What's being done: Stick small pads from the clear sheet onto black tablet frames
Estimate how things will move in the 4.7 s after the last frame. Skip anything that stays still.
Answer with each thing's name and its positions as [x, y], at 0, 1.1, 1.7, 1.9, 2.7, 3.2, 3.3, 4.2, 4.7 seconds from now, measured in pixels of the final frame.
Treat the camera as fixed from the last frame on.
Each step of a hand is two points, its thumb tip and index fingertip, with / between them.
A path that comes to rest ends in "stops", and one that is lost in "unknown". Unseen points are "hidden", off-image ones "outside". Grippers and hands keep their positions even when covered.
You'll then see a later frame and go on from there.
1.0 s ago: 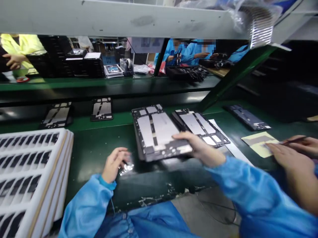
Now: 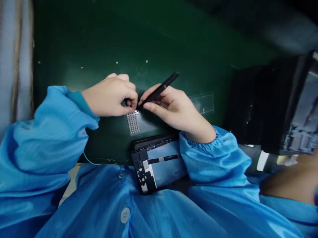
black tweezers: [159, 90] [181, 160] [157, 101] [156, 100] [190, 159] [162, 106] [159, 103] [220, 149] [223, 132]
left hand: [136, 111]/[129, 108] [152, 114]/[129, 107] [140, 113]/[128, 107] [149, 114]/[130, 107] [146, 114]/[127, 102] [153, 114]/[129, 106] [153, 114]/[128, 107] unknown
right hand: [140, 103]/[139, 100] [158, 154]/[163, 150] [137, 114]/[139, 108] [138, 116]/[139, 109] [168, 151]/[172, 148] [139, 120]/[144, 113] [135, 116]/[142, 108] [195, 142]/[200, 139] [182, 130]/[184, 125]

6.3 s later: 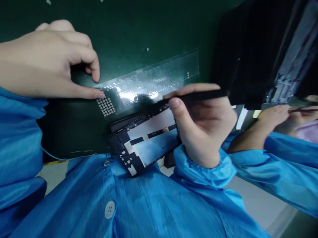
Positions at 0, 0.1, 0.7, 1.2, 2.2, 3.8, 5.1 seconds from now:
black tablet frame: [150, 137] [150, 137] [150, 137] [156, 132] [155, 136] [283, 65] [283, 65]
black tablet frame: hidden hidden hidden hidden hidden outside [142, 137]
black tweezers: [214, 94] [153, 71] [125, 72] [224, 145] hidden hidden [123, 78]
right hand: [165, 102]/[167, 95] [124, 98]/[127, 91] [105, 95]/[107, 90] [211, 142]/[210, 140] [165, 163]/[172, 156] unknown

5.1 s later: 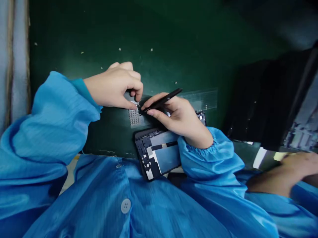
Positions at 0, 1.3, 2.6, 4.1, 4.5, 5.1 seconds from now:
black tweezers: [161, 101] [189, 118] [191, 141] [222, 127] [226, 120] [165, 107]
left hand: [133, 111]/[135, 102] [152, 108]/[134, 99] [145, 106]/[134, 95] unknown
right hand: [146, 111]/[143, 108] [157, 125]/[158, 119] [170, 138]/[173, 134] [199, 124]/[202, 122] [188, 121]/[189, 117] [147, 118]/[144, 115]

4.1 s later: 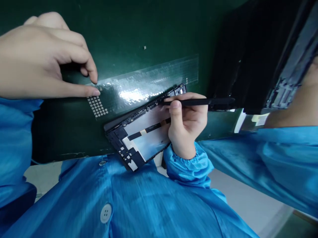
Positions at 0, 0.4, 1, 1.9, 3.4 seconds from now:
black tablet frame: [148, 129] [148, 129] [148, 129] [148, 129] [158, 127]
black tweezers: [197, 102] [197, 91] [123, 88] [200, 98] [219, 139]
right hand: [172, 103]/[176, 98] [153, 102]/[154, 96] [105, 107]/[102, 103] [174, 99]/[176, 94] [200, 135]/[203, 134]

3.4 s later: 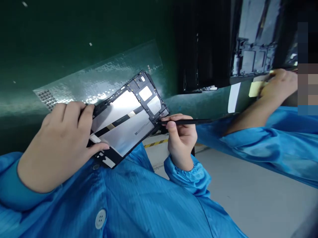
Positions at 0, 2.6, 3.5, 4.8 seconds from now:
black tablet frame: [124, 120] [238, 31] stops
black tweezers: [186, 122] hidden [16, 59] [100, 129]
left hand: [103, 146]/[91, 104] outside [4, 81]/outside [52, 78]/[44, 81]

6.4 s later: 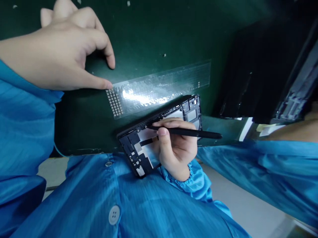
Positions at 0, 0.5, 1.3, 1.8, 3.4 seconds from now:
black tweezers: [185, 132] [144, 56] [227, 114] [234, 97] [237, 94]
left hand: [129, 74]/[106, 65] [128, 82]/[109, 67] [122, 69]/[103, 62] unknown
right hand: [158, 129]/[162, 125] [117, 89]/[122, 80] [200, 108]/[205, 106] [178, 102]/[179, 96] [185, 99]/[185, 93]

